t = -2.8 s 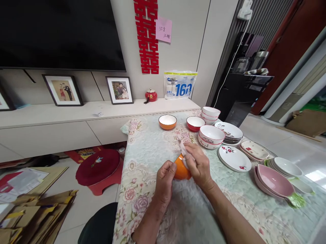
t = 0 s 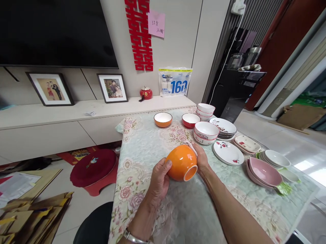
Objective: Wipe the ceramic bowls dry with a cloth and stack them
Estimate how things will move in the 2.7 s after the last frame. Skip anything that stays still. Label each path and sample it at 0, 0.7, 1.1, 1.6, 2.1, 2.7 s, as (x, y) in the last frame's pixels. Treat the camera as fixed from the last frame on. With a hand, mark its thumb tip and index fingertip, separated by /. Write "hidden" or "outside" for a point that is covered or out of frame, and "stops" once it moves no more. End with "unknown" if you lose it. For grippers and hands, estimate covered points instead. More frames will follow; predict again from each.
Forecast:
orange ceramic bowl: (182, 163) (175, 167) (180, 162) (181, 166) (172, 162) (180, 161)
pale pink wiping cloth: (192, 147) (174, 151) (191, 146) (186, 145) (173, 153) (193, 149)
left hand: (172, 161)/(173, 164) (173, 163)/(174, 164) (170, 161)/(173, 162) (175, 165)/(171, 170) (170, 160)/(171, 158) (171, 162)/(173, 160)
right hand: (191, 142)/(187, 146) (177, 158)/(171, 149) (190, 141)/(185, 144) (188, 145)/(183, 144) (176, 156)/(170, 147) (190, 141)/(185, 146)

